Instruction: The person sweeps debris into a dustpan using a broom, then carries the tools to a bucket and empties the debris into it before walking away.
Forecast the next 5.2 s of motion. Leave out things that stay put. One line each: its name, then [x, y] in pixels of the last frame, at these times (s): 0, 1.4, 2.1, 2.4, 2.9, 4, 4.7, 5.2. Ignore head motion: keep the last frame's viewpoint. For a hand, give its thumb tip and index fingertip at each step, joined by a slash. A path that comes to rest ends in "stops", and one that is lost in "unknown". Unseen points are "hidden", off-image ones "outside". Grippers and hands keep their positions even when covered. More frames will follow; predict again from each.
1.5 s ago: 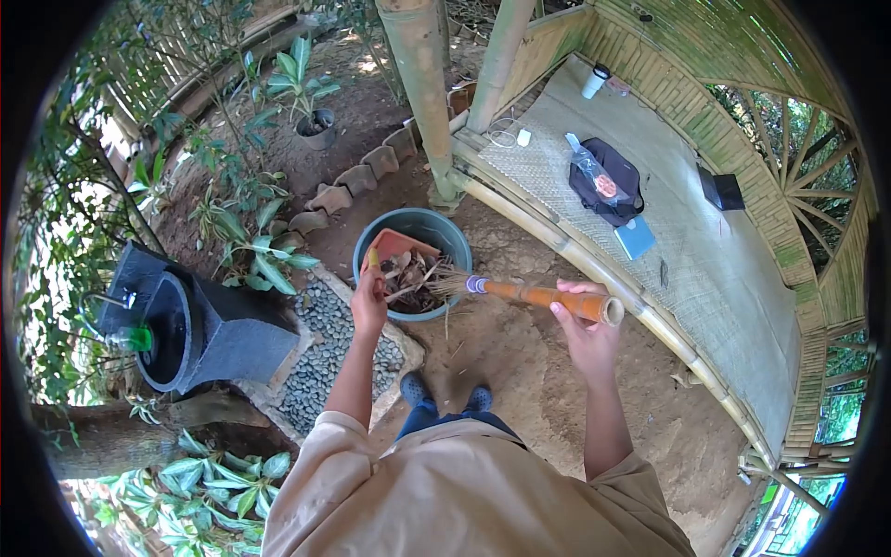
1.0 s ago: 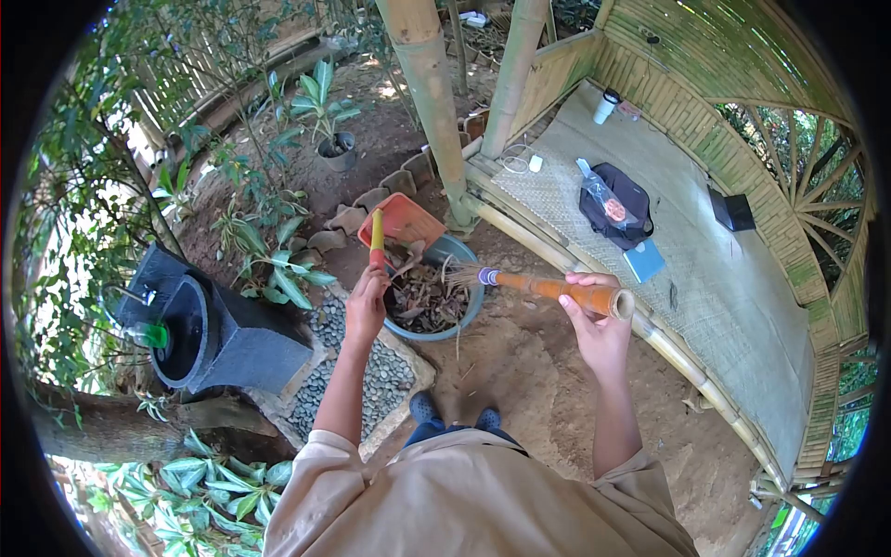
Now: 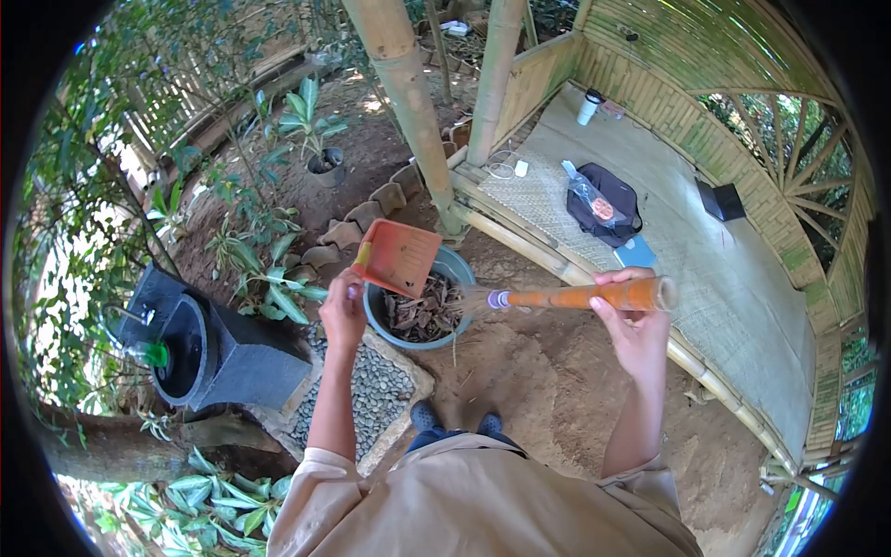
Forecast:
orange dustpan with long yellow handle: [400, 256] [646, 497] outside outside outside hidden hidden hidden
stick broom with bamboo handle: [554, 298] outside outside outside outside hidden hidden hidden
left hand: [359, 286]/[356, 279] [642, 461]/[649, 445] [698, 549]/[707, 542] outside outside unknown
right hand: [595, 302]/[613, 278] outside outside outside unknown

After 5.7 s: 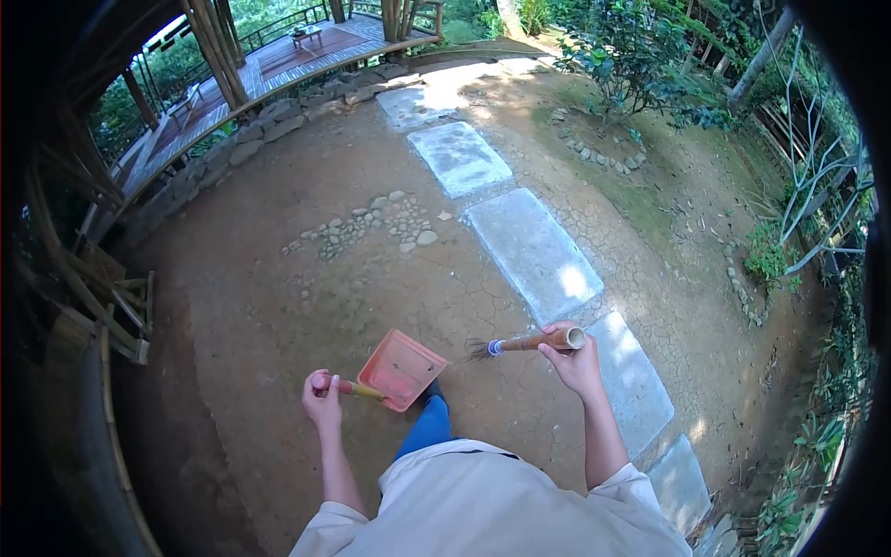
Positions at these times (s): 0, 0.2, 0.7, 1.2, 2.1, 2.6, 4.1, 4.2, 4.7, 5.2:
orange dustpan with long yellow handle: [400, 370] [385, 313] [367, 208] [366, 147] [358, 81] [365, 67] [374, 53] [375, 54] [379, 57] [378, 65]
stick broom with bamboo handle: [523, 343] [493, 270] [447, 153] [429, 95] [399, 47] [406, 39] [400, 39] [401, 38] [409, 44] [414, 49]
left hand: [336, 379]/[326, 372] [333, 319]/[323, 312] [329, 214]/[321, 210] [327, 151]/[320, 149] [332, 85]/[328, 84] [346, 68]/[343, 67] [368, 55]/[366, 55] [369, 55]/[367, 55] [371, 58]/[368, 57] [373, 67]/[370, 66]
right hand: [541, 349]/[549, 334] [504, 272]/[510, 258] [447, 151]/[457, 141] [426, 93]/[433, 89] [400, 48]/[403, 44] [408, 41]/[410, 37] [403, 39]/[403, 41] [405, 36]/[404, 40] [410, 45]/[415, 47] [413, 49]/[419, 52]

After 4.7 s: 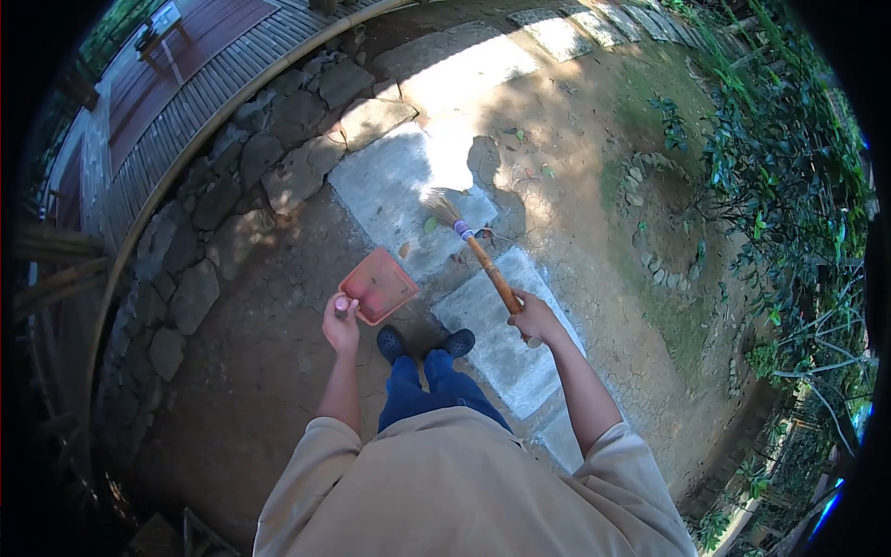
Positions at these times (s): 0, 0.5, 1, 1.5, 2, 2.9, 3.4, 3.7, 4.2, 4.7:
orange dustpan with long yellow handle: [377, 287] [368, 274] [366, 272] [359, 275] [357, 278] [358, 279] [358, 278] [363, 284] [404, 313] [426, 333]
stick broom with bamboo handle: [484, 260] [498, 274] [473, 297] [466, 268] [453, 299] [453, 302] [449, 326] [472, 318] [567, 290] [570, 340]
left hand: [356, 302]/[343, 295] [358, 292]/[348, 284] [364, 287]/[355, 279] [359, 294]/[350, 286] [358, 299]/[348, 291] [361, 305]/[351, 297] [361, 309]/[350, 300] [362, 317]/[352, 308] [392, 343]/[382, 335] [419, 360]/[408, 353]
right hand: [511, 322]/[511, 290] [521, 334]/[523, 304] [524, 362]/[517, 329] [508, 332]/[502, 308] [519, 365]/[507, 331] [514, 367]/[504, 337] [515, 385]/[504, 354] [536, 389]/[528, 354] [594, 346]/[593, 328] [615, 387]/[609, 360]

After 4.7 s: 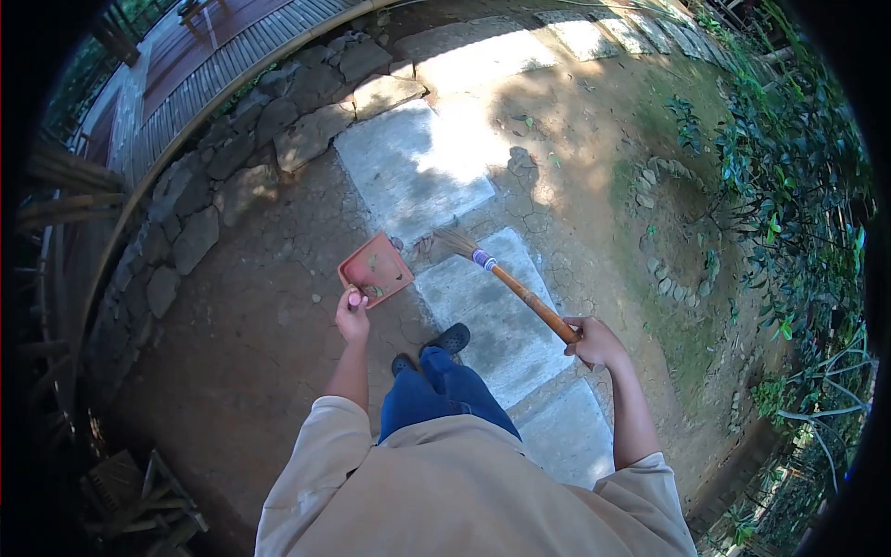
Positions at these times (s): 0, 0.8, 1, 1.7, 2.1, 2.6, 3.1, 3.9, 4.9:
orange dustpan with long yellow handle: [374, 272] [367, 316] [366, 319] [351, 329] [346, 337] [335, 349] [330, 354] [325, 362] [334, 355]
stick broom with bamboo handle: [518, 288] [471, 335] [471, 339] [439, 343] [434, 338] [412, 347] [403, 347] [386, 369] [417, 368]
left hand: [363, 298]/[354, 289] [358, 337]/[347, 329] [352, 340]/[340, 332] [338, 348]/[326, 344] [329, 361]/[317, 357] [322, 371]/[311, 367] [317, 379]/[307, 375] [313, 381]/[300, 377] [318, 373]/[306, 368]
right hand: [569, 354]/[566, 322] [533, 389]/[527, 356] [536, 395]/[528, 360] [499, 392]/[489, 362] [499, 393]/[489, 359] [469, 394]/[459, 362] [468, 400]/[458, 365] [459, 414]/[443, 382] [490, 423]/[479, 390]

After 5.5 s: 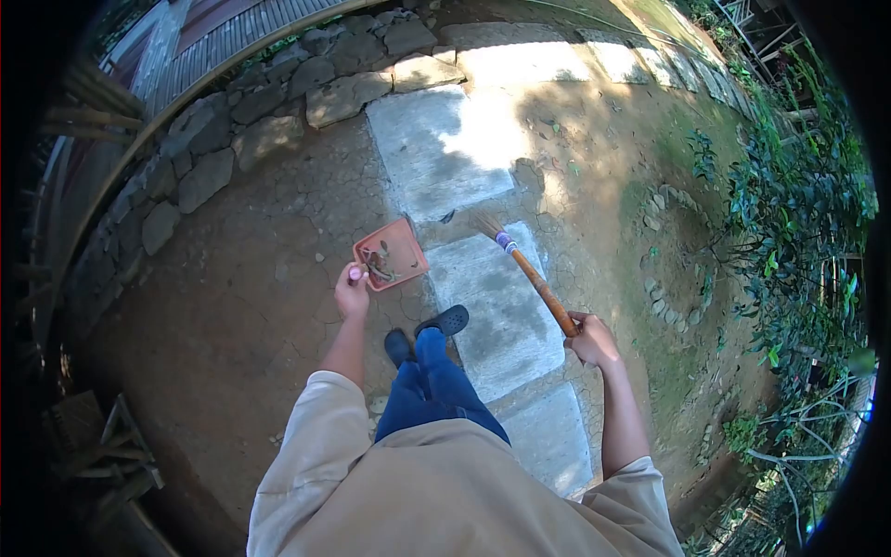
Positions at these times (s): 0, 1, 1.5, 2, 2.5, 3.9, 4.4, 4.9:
orange dustpan with long yellow handle: [390, 255] [387, 254] [356, 269] [350, 274] [350, 276] [396, 271] [399, 259] [393, 259]
stick broom with bamboo handle: [533, 278] [528, 266] [471, 288] [470, 271] [462, 311] [530, 277] [500, 293] [524, 286]
left hand: [366, 276]/[356, 265] [348, 266]/[339, 256] [335, 286]/[326, 276] [334, 291]/[324, 280] [337, 292]/[325, 281] [370, 276]/[359, 265] [377, 268]/[366, 257] [371, 267]/[360, 257]
right hand: [567, 344]/[572, 316] [568, 336]/[570, 306] [520, 350]/[517, 319] [518, 341]/[517, 308] [525, 374]/[521, 342] [561, 338]/[566, 313] [560, 354]/[556, 324] [573, 368]/[575, 337]

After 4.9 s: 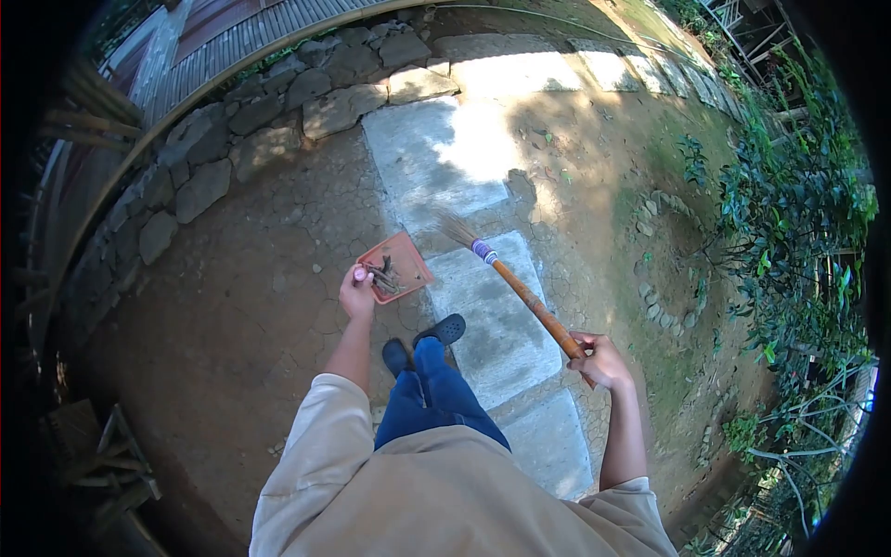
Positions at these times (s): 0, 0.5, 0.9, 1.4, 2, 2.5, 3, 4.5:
orange dustpan with long yellow handle: [393, 267] [373, 272] [371, 272] [395, 237] [448, 156] [457, 147] [460, 142] [479, 138]
stick broom with bamboo handle: [522, 290] [470, 309] [488, 301] [536, 255] [575, 159] [570, 157] [568, 146] [595, 160]
left hand: [371, 275]/[360, 265] [359, 282]/[349, 272] [348, 275]/[338, 267] [364, 227]/[351, 219] [422, 162]/[412, 154] [440, 151]/[429, 145] [446, 147]/[435, 139] [458, 134]/[447, 126]
right hand: [572, 368]/[572, 338] [526, 366]/[522, 338] [544, 370]/[542, 337] [576, 335]/[580, 305] [608, 209]/[604, 197] [631, 201]/[619, 190] [615, 195]/[608, 181] [655, 215]/[643, 199]

